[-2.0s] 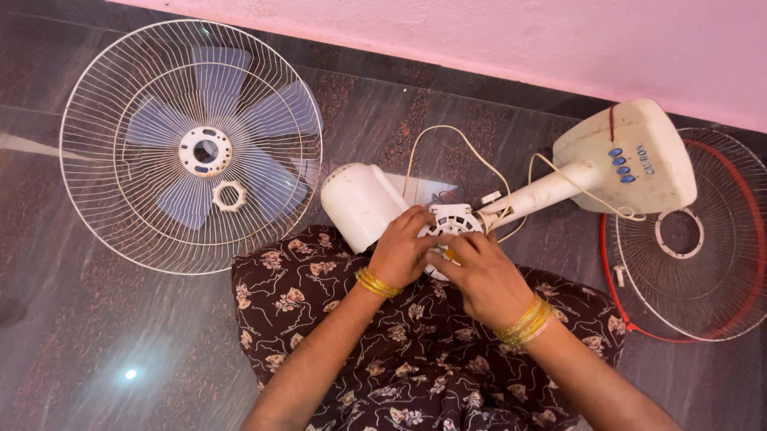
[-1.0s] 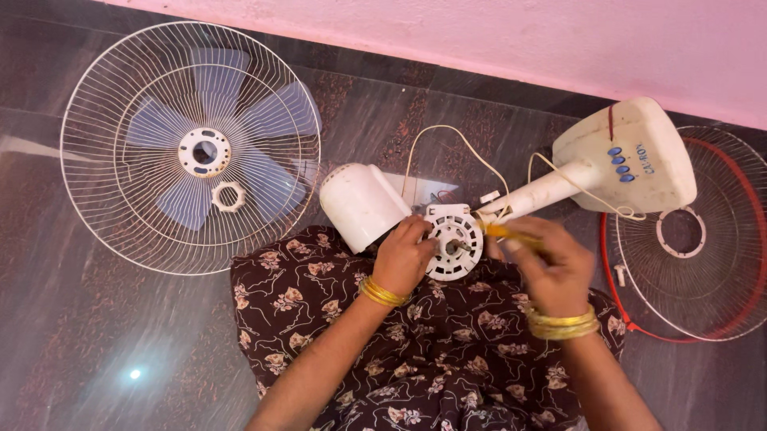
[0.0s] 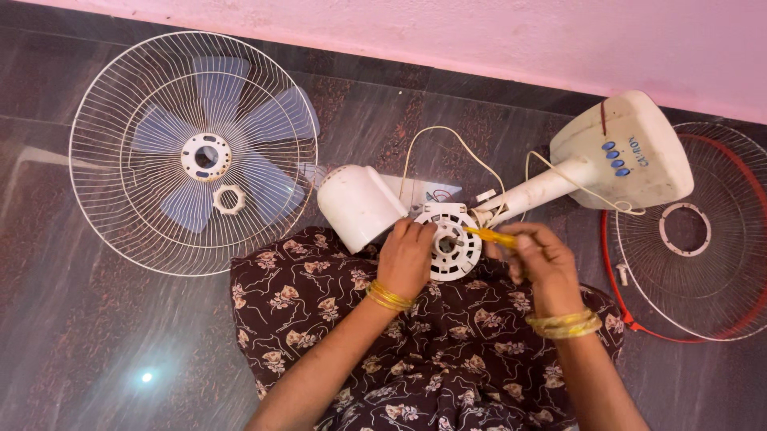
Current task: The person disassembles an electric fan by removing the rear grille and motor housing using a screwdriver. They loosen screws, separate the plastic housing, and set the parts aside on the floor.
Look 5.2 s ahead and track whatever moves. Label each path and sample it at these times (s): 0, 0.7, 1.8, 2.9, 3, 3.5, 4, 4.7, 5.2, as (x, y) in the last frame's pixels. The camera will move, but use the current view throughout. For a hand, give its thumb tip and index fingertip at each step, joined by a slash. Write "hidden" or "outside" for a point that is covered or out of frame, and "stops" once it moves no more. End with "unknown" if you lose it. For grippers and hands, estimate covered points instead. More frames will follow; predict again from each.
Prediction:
yellow-handled screwdriver: (494, 237) (440, 251) hidden (438, 250) (435, 251) (434, 251) hidden hidden hidden
right hand: (517, 239)/(505, 235) (455, 265)/(446, 250) (439, 272)/(425, 250) (448, 269)/(425, 243) (448, 267)/(442, 239) (445, 264)/(440, 244) (444, 271)/(421, 255) (451, 264)/(435, 238) (444, 262)/(430, 248)

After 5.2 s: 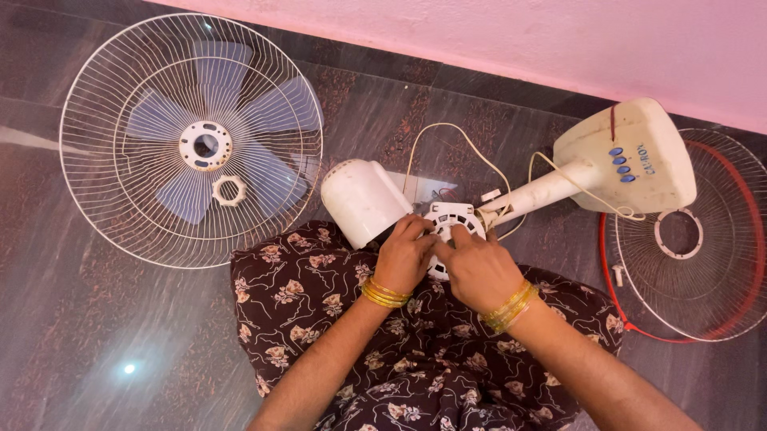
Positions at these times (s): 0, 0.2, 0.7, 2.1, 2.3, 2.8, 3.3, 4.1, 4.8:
yellow-handled screwdriver: hidden hidden (510, 220) (485, 221) (488, 216) (456, 251) (452, 254) hidden hidden
left hand: (429, 250)/(435, 239) (427, 251)/(436, 239) (431, 250)/(436, 238) (436, 253)/(437, 246) (439, 261)/(442, 238) (440, 262)/(441, 231) (439, 263)/(439, 231) (437, 262)/(438, 230) (426, 250)/(434, 239)
right hand: (454, 261)/(440, 246) (464, 270)/(433, 257) (528, 220)/(527, 205) (482, 228)/(477, 202) (500, 228)/(498, 204) (472, 266)/(461, 256) (466, 265)/(457, 255) (459, 274)/(447, 251) (477, 273)/(460, 268)

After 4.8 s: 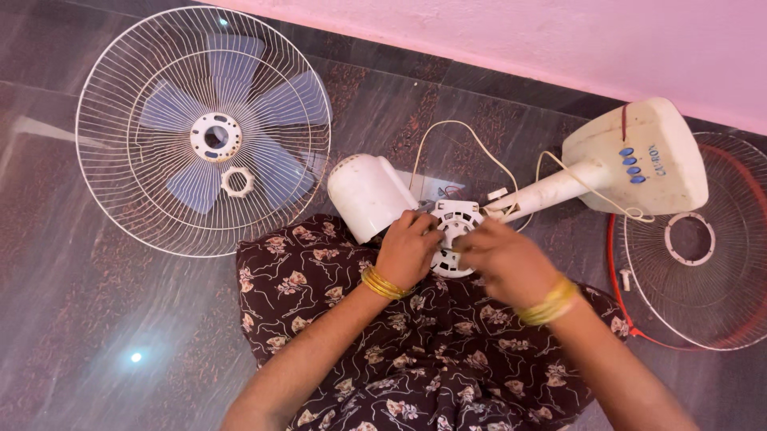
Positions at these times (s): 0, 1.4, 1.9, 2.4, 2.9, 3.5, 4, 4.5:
yellow-handled screwdriver: hidden (481, 203) (481, 200) (495, 196) (508, 205) (528, 192) (548, 243) hidden
white plastic motor cover: (370, 196) (370, 196) (370, 196) (370, 196) (370, 196) (379, 190) (388, 181) (388, 181)
left hand: (432, 246)/(440, 235) (442, 252)/(446, 244) (416, 178)/(411, 175) (392, 133)/(393, 133) (414, 145)/(406, 117) (387, 217)/(368, 153) (380, 181)/(355, 144) (378, 181)/(354, 149)
right hand: (482, 270)/(465, 265) (489, 218)/(480, 206) (490, 216)/(481, 205) (503, 212)/(502, 190) (490, 213)/(489, 203) (531, 210)/(528, 182) (551, 256)/(553, 246) (505, 220)/(494, 180)

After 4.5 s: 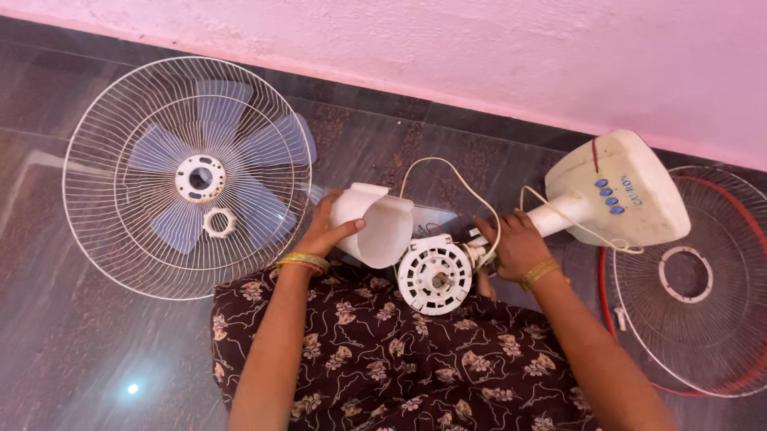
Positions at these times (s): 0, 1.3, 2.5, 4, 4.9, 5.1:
white plastic motor cover: (373, 224) (420, 262) hidden hidden hidden hidden
white fan body with motor and base: (552, 218) (594, 241) (574, 276) (574, 255) (576, 254) (586, 248)
left hand: (360, 227)/(340, 192) (420, 225)/(424, 220) (426, 237)/(438, 226) (467, 244)/(478, 235) (435, 302)/(435, 216) (436, 300)/(436, 210)
right hand: (492, 261)/(480, 221) (531, 268)/(528, 227) (503, 293)/(490, 246) (510, 277)/(487, 242) (508, 274)/(484, 239) (512, 269)/(495, 238)

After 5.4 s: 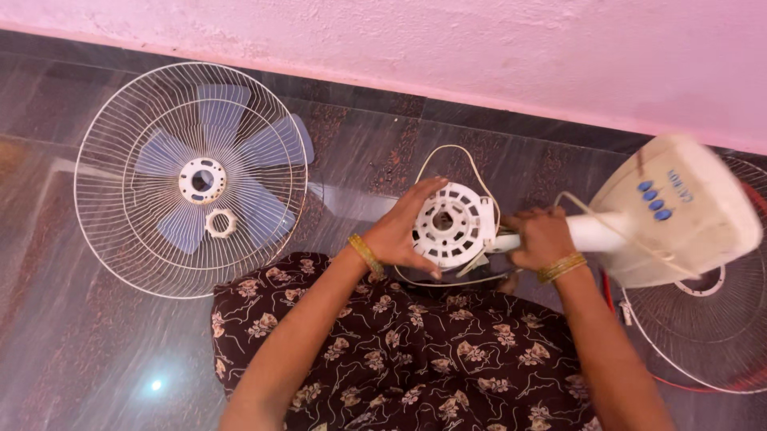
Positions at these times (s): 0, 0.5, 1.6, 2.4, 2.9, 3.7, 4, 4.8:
white fan body with motor and base: (587, 232) (603, 217) (554, 228) (555, 239) (560, 238) (542, 234) stops
left hand: (437, 283)/(442, 186) (440, 277)/(446, 182) (410, 270)/(422, 191) (430, 270)/(434, 202) (432, 270)/(424, 198) (422, 268)/(397, 183) (422, 266)/(405, 186) (421, 265)/(407, 187)
right hand: (514, 256)/(501, 226) (527, 244)/(502, 209) (491, 249)/(474, 222) (473, 223)/(475, 215) (492, 246)/(515, 192) (415, 261)/(428, 181) (415, 260)/(431, 180) (418, 258)/(435, 177)

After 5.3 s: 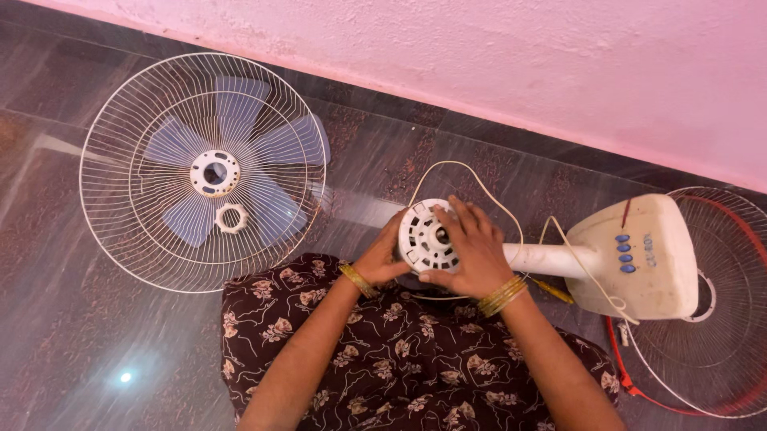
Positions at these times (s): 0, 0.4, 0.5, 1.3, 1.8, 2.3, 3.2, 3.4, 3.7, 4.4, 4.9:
white fan body with motor and base: (552, 261) (548, 262) (543, 262) (543, 264) (542, 261) (543, 263) (541, 258) (543, 254) (545, 248) (542, 246) (548, 254)
left hand: (420, 270)/(412, 209) (410, 243)/(404, 206) (401, 237)/(398, 204) (400, 265)/(395, 212) (410, 277)/(402, 204) (408, 280)/(400, 204) (420, 286)/(409, 209) (419, 285)/(410, 212) (421, 283)/(411, 211) (420, 284)/(409, 213) (418, 289)/(380, 195)
right hand: (420, 280)/(435, 209) (422, 238)/(415, 226) (420, 237)/(412, 222) (421, 282)/(404, 230) (421, 284)/(407, 234) (419, 283)/(404, 233) (434, 275)/(466, 195) (434, 279)/(449, 206) (433, 275)/(441, 210) (445, 266)/(451, 197) (424, 282)/(427, 206)

